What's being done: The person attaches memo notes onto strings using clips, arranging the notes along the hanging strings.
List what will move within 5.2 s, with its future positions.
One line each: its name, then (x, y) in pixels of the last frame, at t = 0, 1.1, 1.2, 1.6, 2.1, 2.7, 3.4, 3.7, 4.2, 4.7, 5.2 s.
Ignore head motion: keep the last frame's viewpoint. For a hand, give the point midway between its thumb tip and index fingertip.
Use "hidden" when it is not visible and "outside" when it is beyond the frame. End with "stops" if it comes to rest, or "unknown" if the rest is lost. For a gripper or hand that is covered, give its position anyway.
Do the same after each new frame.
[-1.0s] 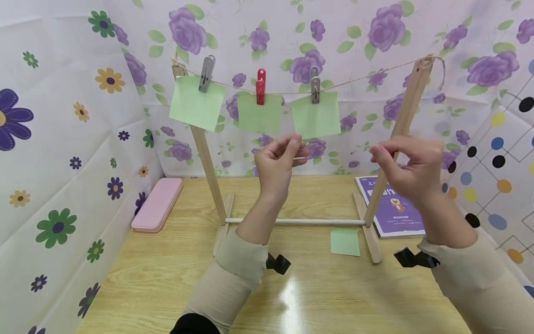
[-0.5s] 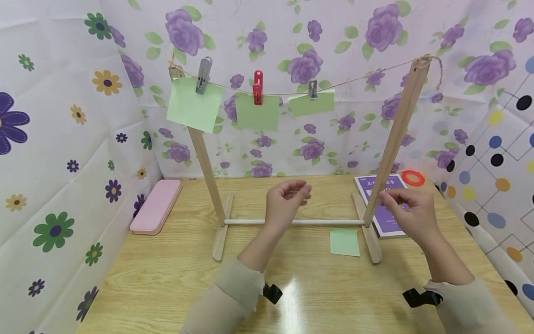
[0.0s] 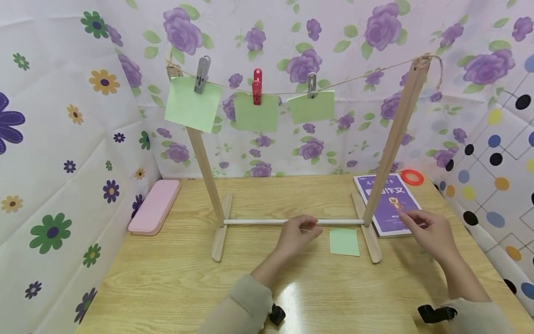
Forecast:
light green memo note: (344, 242) (338, 248) (337, 250) (332, 251) (326, 235) (330, 208) (337, 174) (343, 163) (356, 144) (364, 129) (367, 125)
turquoise clip: hidden (427, 259) (426, 260) (419, 259) (418, 243) (414, 228) (407, 190) (409, 168) (411, 115) (395, 63) (386, 64)
left hand: (315, 224) (325, 242) (323, 247) (315, 250) (313, 234) (319, 213) (324, 183) (325, 170) (334, 156) (342, 145) (347, 141)
right hand: (394, 214) (409, 256) (407, 257) (404, 256) (403, 240) (406, 224) (406, 193) (407, 167) (414, 110) (400, 51) (388, 51)

